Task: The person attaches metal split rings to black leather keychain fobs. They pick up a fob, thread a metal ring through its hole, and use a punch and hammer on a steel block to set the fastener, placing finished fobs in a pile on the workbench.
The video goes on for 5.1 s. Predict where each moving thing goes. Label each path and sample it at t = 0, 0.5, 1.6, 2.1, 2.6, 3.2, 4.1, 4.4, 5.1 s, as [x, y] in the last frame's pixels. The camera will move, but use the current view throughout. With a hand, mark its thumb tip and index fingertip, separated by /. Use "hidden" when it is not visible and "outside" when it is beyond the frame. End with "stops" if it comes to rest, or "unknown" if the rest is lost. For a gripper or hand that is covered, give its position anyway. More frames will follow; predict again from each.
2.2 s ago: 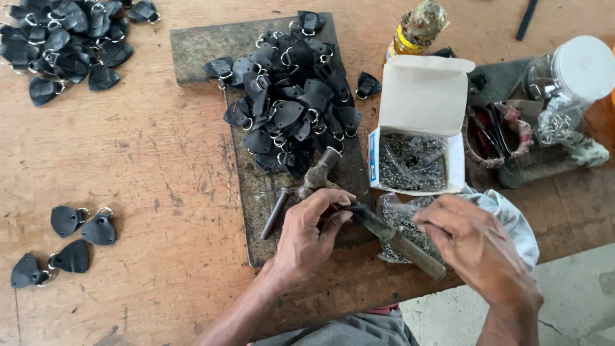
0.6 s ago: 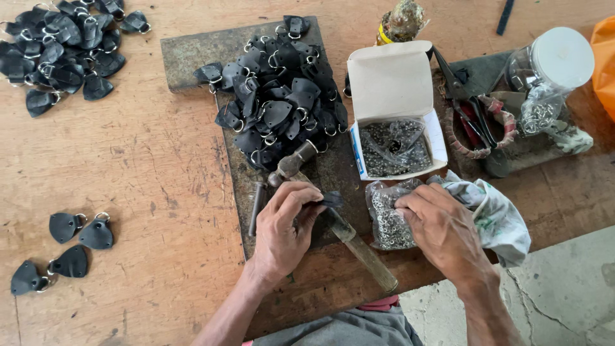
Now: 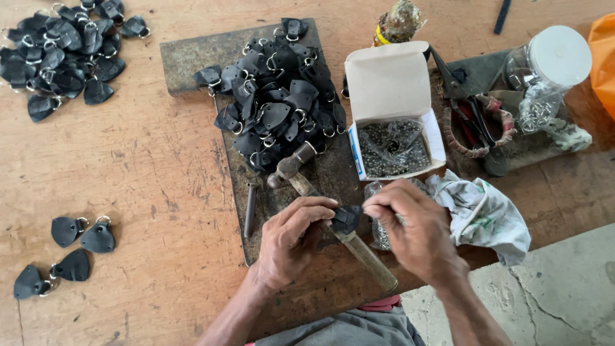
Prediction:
black leather fob with ring: [344, 218] [343, 223] [351, 204] [348, 187] [346, 179] [345, 172] [344, 202] [321, 231] [290, 234]
left hand: [325, 222]/[329, 213] [323, 224]/[331, 210] [341, 208]/[342, 196] [342, 199]/[339, 188] [335, 193]/[340, 185] [336, 191]/[339, 184] [341, 218]/[336, 203] [320, 239]/[312, 232] [256, 225]/[254, 211]
right hand: [369, 207]/[370, 207] [341, 210]/[344, 208] [365, 208]/[362, 197] [399, 158]/[395, 150] [388, 160]/[386, 157] [349, 189]/[346, 182] [350, 211]/[357, 193] [335, 236]/[332, 222] [311, 235]/[301, 224]

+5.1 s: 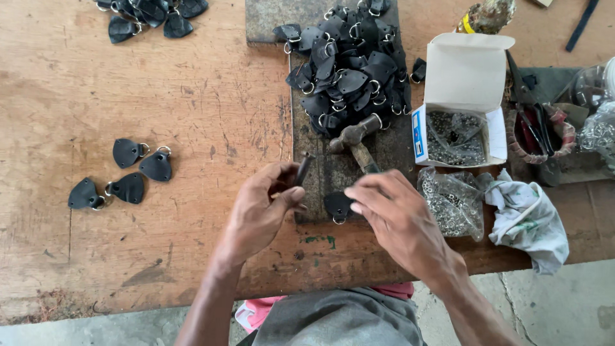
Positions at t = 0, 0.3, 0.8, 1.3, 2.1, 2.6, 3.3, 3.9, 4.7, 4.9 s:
ball-peen hammer with wooden handle: [371, 170] [371, 170] [371, 170] [371, 170] [371, 171] [431, 191] outside [404, 177] [405, 189] [405, 189]
steel rod punch: [302, 173] [321, 185] [332, 192] [331, 194] [341, 203] [350, 210] [357, 205] [316, 177] [337, 166] [337, 169]
black leather fob with ring: [337, 205] [343, 206] [342, 210] [343, 212] [344, 212] [344, 212] [344, 212] [344, 212] [363, 225] [365, 224]
left hand: [304, 190]/[302, 177] [332, 204]/[328, 188] [339, 203]/[334, 196] [338, 207]/[334, 200] [330, 220]/[341, 200] [342, 218]/[349, 200] [349, 209]/[350, 194] [328, 184]/[325, 184] [332, 185]/[323, 166] [334, 203]/[329, 178]
right hand: [353, 211]/[346, 199] [349, 242]/[341, 228] [349, 235]/[343, 223] [346, 238]/[340, 226] [357, 180]/[379, 153] [417, 183]/[411, 173] [599, 261]/[606, 222] [393, 181]/[400, 153] [371, 233]/[370, 227] [373, 235]/[373, 231]

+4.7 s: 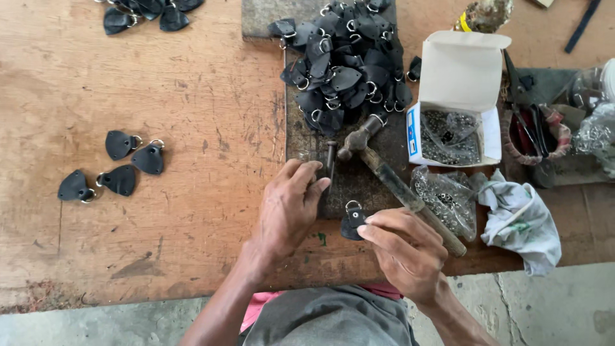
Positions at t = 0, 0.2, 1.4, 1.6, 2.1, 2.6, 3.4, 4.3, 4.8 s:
black leather fob with ring: [354, 223] [355, 222] [185, 164] [190, 168] stops
black leather fob with ring: hidden hidden hidden hidden hidden [390, 191] [401, 196] [404, 205] [407, 214]
left hand: [325, 182]/[317, 163] [326, 200]/[322, 175] [254, 177]/[224, 141] [299, 165]/[293, 138] [325, 134]/[327, 122] [397, 180]/[393, 174] [384, 204]/[391, 191] [379, 210]/[392, 201] [378, 218]/[397, 206]
right hand: [362, 231]/[361, 226] [365, 233]/[364, 229] [329, 210]/[328, 200] [344, 203]/[342, 195] [354, 205]/[354, 199] [413, 206]/[416, 202] [436, 210]/[438, 205] [441, 214]/[445, 210] [440, 208]/[437, 204]

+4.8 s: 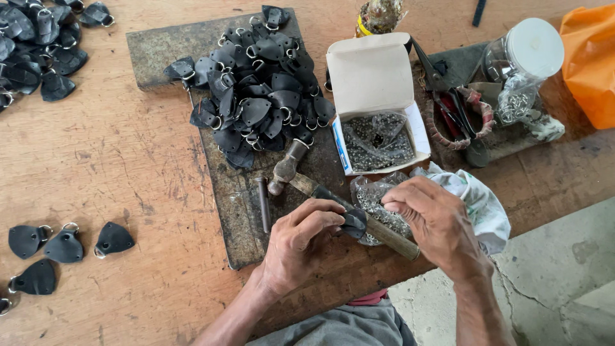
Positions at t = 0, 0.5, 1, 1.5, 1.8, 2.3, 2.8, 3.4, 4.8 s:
black leather fob with ring: [353, 223] [353, 231] [346, 228] [339, 208] [334, 198] [332, 189] [331, 190] [330, 184] [338, 191]
left hand: [328, 233]/[340, 219] [318, 241]/[340, 223] [317, 233]/[334, 218] [335, 216]/[331, 210] [331, 207]/[329, 205] [326, 204]/[327, 200] [322, 201]/[325, 199] [329, 200]/[326, 194] [334, 208]/[331, 201]
right hand: [387, 206]/[383, 203] [350, 215]/[348, 190] [347, 222]/[348, 189] [387, 156]/[383, 147] [382, 153]/[378, 151] [385, 144]/[387, 143] [370, 172]/[368, 166] [343, 192]/[340, 186] [343, 196]/[351, 176]

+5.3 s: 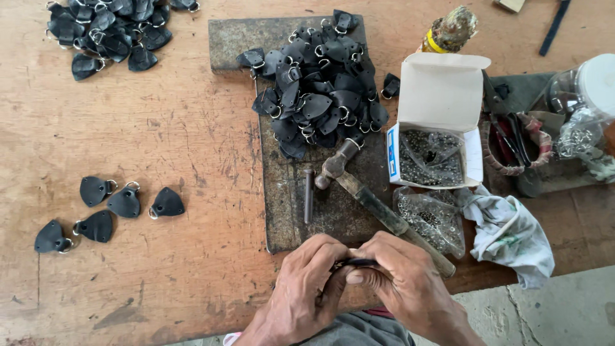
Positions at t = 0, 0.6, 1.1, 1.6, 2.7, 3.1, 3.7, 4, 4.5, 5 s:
ball-peen hammer with wooden handle: [378, 209] [378, 209] [378, 209] [378, 209] [378, 209] [375, 202] [422, 204] [527, 258] outside [389, 190]
steel rod punch: [308, 196] [308, 196] [284, 201] [293, 214] [316, 222] [325, 226] [334, 236] [339, 233] [340, 233] [299, 208]
black leather fob with ring: [357, 262] [343, 230] [330, 233] [324, 234] stops
left hand: [347, 273]/[348, 254] [324, 222]/[307, 218] [287, 217]/[280, 201] [308, 226]/[306, 212] [325, 232]/[324, 221] [323, 233]/[330, 223] [323, 234]/[334, 217] [324, 234]/[334, 215] [326, 231]/[336, 215] [317, 212]/[312, 208]
right hand: [350, 276]/[355, 257] [351, 223]/[340, 216] [330, 252]/[328, 216] [336, 261]/[334, 243] [337, 254]/[331, 247] [358, 206]/[372, 180] [413, 204]/[402, 188] [488, 281]/[470, 262] outside/[584, 284] [385, 199]/[385, 168]

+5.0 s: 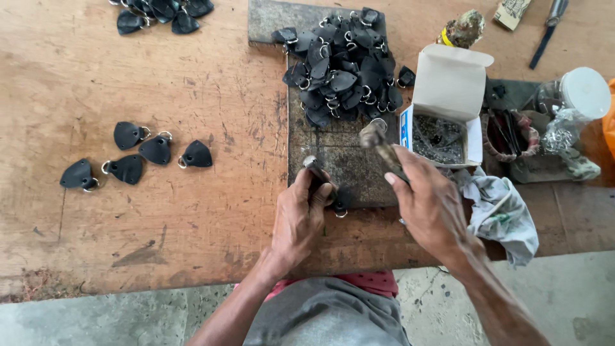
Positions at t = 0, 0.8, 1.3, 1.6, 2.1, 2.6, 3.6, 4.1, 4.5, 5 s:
ball-peen hammer with wooden handle: [399, 168] [394, 182] stops
steel rod punch: [319, 175] [328, 164] [321, 158] stops
black leather fob with ring: [341, 201] [355, 212] [358, 208] [335, 200] [211, 170] [198, 173] stops
black leather fob with ring: hidden hidden hidden hidden hidden hidden [356, 162] [380, 186] [374, 191] [392, 206]
left hand: [330, 187]/[325, 184] [330, 179]/[322, 158] [342, 215]/[348, 184] [319, 213]/[328, 185] [271, 189]/[252, 148] [300, 140]/[291, 122] [362, 169]/[360, 156] [378, 196]/[386, 180] [371, 202]/[368, 191] [363, 214]/[380, 203]
right hand: [392, 181]/[394, 153] [362, 224]/[362, 222] [367, 226]/[368, 219] [354, 211]/[358, 204] [324, 207]/[326, 199] [333, 200]/[335, 192] [358, 213]/[358, 203] [425, 217]/[426, 208] [429, 213]/[430, 206] [424, 205]/[420, 200]

